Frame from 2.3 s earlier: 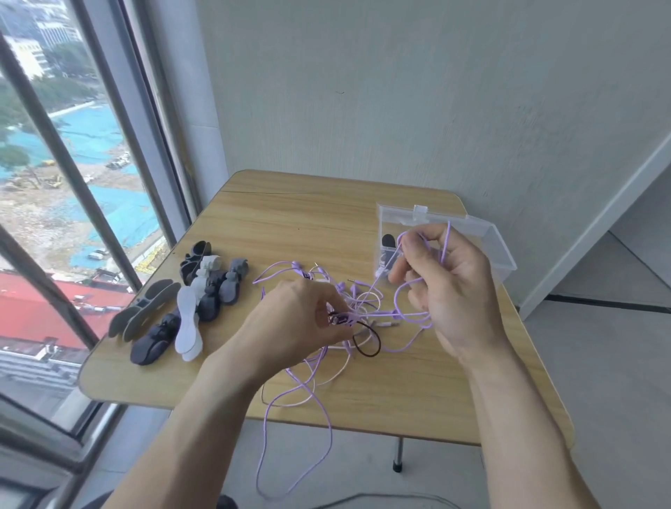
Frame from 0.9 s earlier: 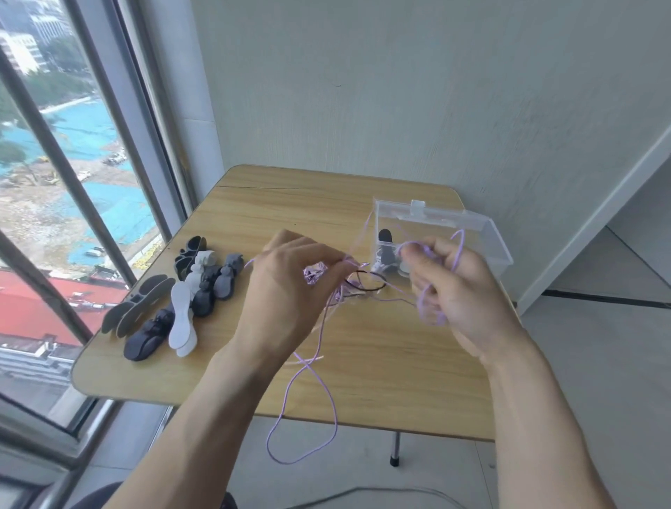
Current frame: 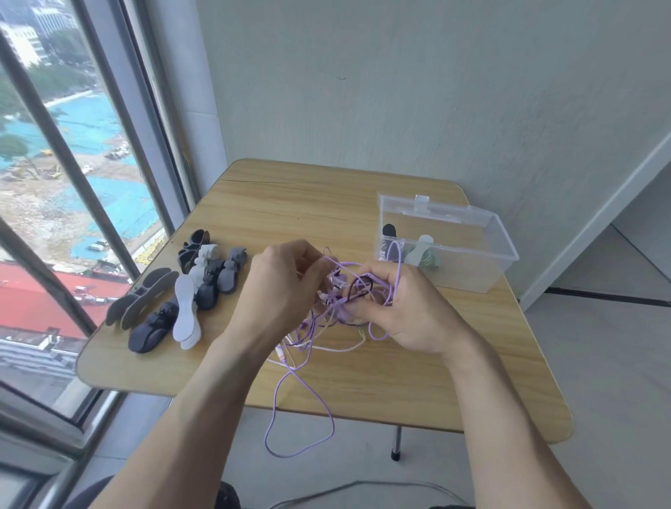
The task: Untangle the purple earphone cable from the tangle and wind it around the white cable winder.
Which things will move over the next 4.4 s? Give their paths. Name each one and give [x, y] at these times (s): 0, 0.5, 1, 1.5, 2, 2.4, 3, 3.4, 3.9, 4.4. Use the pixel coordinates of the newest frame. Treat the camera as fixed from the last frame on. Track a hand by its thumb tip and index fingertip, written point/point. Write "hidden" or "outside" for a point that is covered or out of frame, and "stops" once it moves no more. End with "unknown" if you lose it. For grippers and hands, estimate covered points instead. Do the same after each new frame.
purple earphone cable: [384, 288] [383, 288] [374, 292] [372, 293] [371, 314] [368, 298] [356, 297] [411, 299] [472, 312] [431, 314]
tangle of purple, white and black cables: [330, 304] [330, 308] [327, 308] [324, 302] [328, 306] [317, 306] [315, 308] [316, 319] stops
left hand: [329, 259]/[326, 275] [337, 246]/[330, 272] [322, 249]/[312, 281] [308, 238]/[303, 272] [314, 246]/[307, 280] [300, 259]/[307, 274] [304, 250]/[302, 271] [293, 245]/[290, 261] [259, 223]/[266, 221] [411, 278]/[416, 268]
right hand: [344, 303]/[340, 294] [345, 306]/[340, 304] [334, 317]/[330, 306] [336, 309]/[337, 307] [352, 337]/[335, 324] [330, 297]/[330, 288] [325, 294]/[335, 296] [383, 272]/[390, 260] [491, 283]/[491, 279] [408, 351]/[414, 262]

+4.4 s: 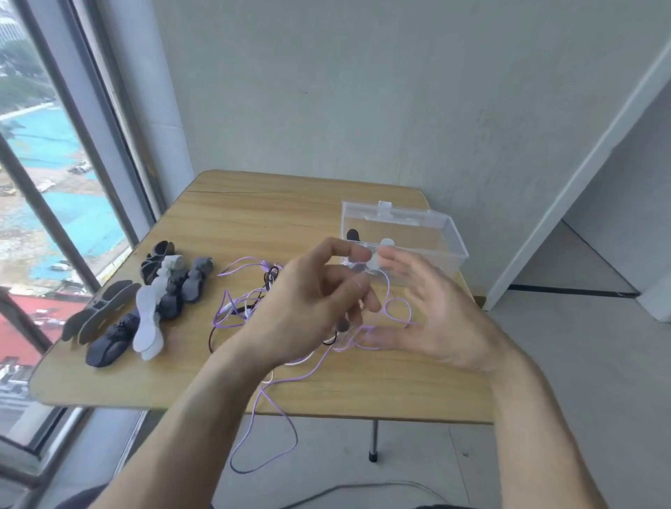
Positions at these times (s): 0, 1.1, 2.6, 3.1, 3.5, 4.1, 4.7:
purple earphone cable: [383, 310] [435, 304] [310, 271] [294, 275] [272, 304] [325, 301] [290, 280]
left hand: [362, 277]/[367, 268] [385, 290]/[390, 302] [269, 262]/[289, 271] [252, 251]/[272, 242] [256, 265]/[271, 260] [296, 321]/[302, 336] [284, 269]/[304, 258]
right hand: [364, 345]/[369, 263] [415, 293]/[410, 292] [329, 280]/[322, 295] [306, 288]/[306, 301] [276, 314]/[279, 329] [304, 310]/[328, 298] [303, 288]/[315, 337]

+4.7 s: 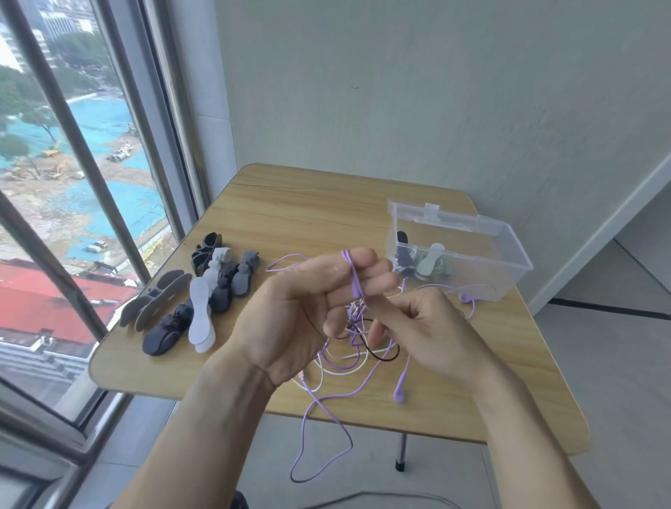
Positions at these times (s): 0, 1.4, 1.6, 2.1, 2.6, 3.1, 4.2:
purple earphone cable: [356, 283] [367, 268] [326, 298] [366, 279] [357, 298] [369, 316] [377, 310]
left hand: [356, 272]/[379, 262] [317, 246]/[321, 261] [300, 241]/[325, 246] [348, 276]/[312, 297] [351, 288]/[369, 298] [367, 294]/[341, 323] [374, 312]/[357, 338]
right hand: [367, 292]/[373, 344] [408, 270]/[405, 300] [357, 347]/[349, 376] [440, 266]/[430, 300] [357, 360]/[371, 391] [408, 311]/[410, 322] [424, 297]/[406, 316]

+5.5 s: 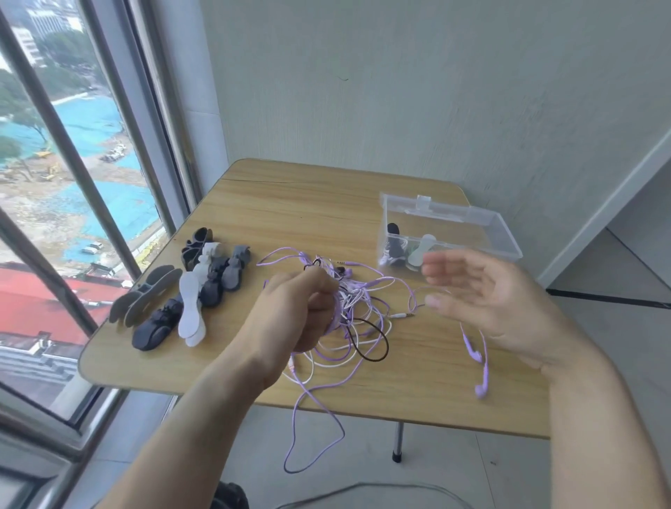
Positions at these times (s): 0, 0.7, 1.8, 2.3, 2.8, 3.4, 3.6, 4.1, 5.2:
purple earphone cable: [338, 304] [312, 259] [307, 260] [344, 259] [338, 277] [332, 250] [353, 273] [359, 291] [327, 291]
left hand: [327, 284]/[302, 293] [302, 248]/[323, 237] [293, 240]/[308, 258] [360, 268]/[373, 276] [328, 250]/[303, 277] [342, 262]/[354, 276] [355, 276]/[349, 303] [345, 260]/[336, 307] [322, 285]/[311, 302]
right hand: [424, 304]/[422, 262] [341, 317]/[336, 320] [382, 297]/[379, 323] [346, 316]/[356, 350] [402, 276]/[407, 307] [354, 303]/[335, 316] [379, 302]/[362, 316] [374, 289]/[364, 284] [331, 290]/[319, 300]

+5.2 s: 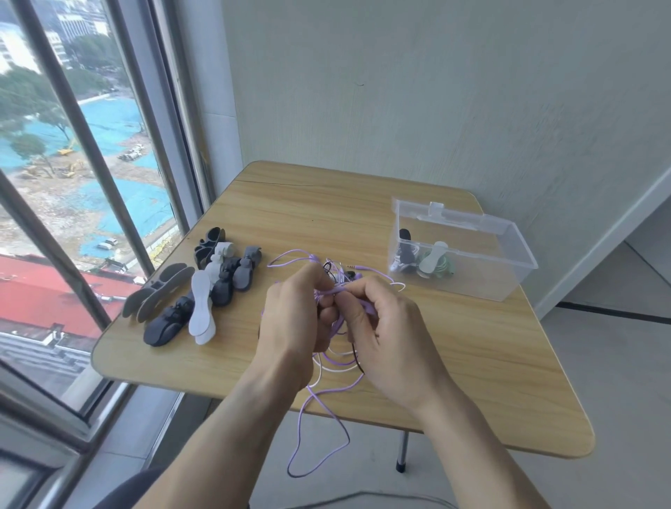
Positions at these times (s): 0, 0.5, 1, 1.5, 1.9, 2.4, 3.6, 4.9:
purple earphone cable: [338, 295] [321, 299] [342, 289] [339, 297] [334, 303] [326, 298] [368, 280] [354, 316]
white cable winder: [201, 306] [201, 306] [210, 302] [217, 298] [223, 295] [268, 266] hidden [360, 299]
black cable winder: [223, 284] [223, 284] [223, 284] [223, 284] [223, 284] [269, 245] hidden [279, 274]
left hand: [333, 288]/[321, 306] [317, 298]/[313, 303] [238, 261]/[224, 243] [203, 296]/[198, 261] [228, 288]/[222, 290] [284, 262]/[260, 273] [345, 253]/[343, 272] [388, 312]/[385, 296]
right hand: [341, 294]/[328, 304] [330, 294]/[318, 299] [361, 273]/[349, 285] [356, 282]/[346, 294] [348, 287]/[344, 303] [341, 283]/[332, 300] [375, 264]/[354, 287] [355, 318]/[338, 321]

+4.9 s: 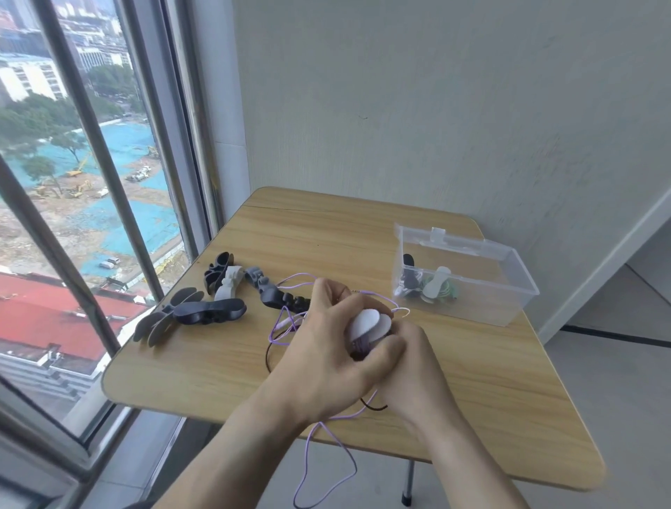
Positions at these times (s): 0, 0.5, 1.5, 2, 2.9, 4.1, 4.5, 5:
purple earphone cable: [362, 342] [361, 317] [349, 315] [356, 313] [340, 314] [341, 305] [294, 294] [338, 278]
white cable winder: [368, 326] [374, 310] [311, 305] [286, 303] [280, 310] [333, 296] [291, 281] [335, 279]
left hand: [395, 339]/[392, 323] [384, 311]/[392, 296] [330, 319]/[351, 309] [329, 307]/[332, 306] [321, 313]/[331, 287] [314, 295]/[342, 296] [274, 291]/[297, 279] [327, 288]/[361, 298]
right hand: [361, 344]/[346, 347] [376, 300]/[352, 319] [349, 312]/[350, 316] [356, 311]/[356, 315] [350, 323]/[350, 319] [366, 289]/[356, 301] [315, 315]/[313, 303] [348, 295]/[357, 297]

